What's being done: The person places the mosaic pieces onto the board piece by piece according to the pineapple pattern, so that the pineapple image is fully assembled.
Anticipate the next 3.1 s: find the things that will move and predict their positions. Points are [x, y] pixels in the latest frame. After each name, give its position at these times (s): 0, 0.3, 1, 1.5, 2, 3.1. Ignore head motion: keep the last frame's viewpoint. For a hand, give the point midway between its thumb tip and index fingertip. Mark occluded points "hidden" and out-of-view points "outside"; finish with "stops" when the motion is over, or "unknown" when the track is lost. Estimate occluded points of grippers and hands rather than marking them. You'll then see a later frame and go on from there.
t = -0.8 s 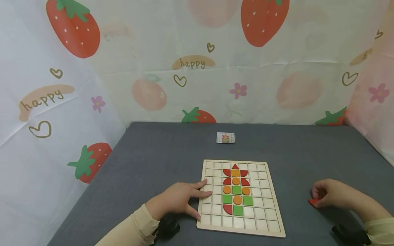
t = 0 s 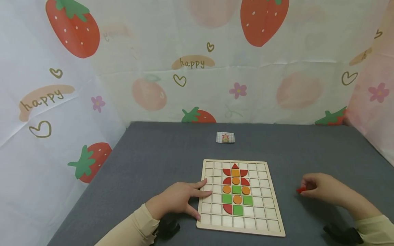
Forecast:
red quarter-circle mosaic piece: [302, 189] [287, 189] [256, 205] [248, 211] stops
right hand: [292, 188] [277, 189] [251, 198] [243, 203] [242, 205] [246, 203]

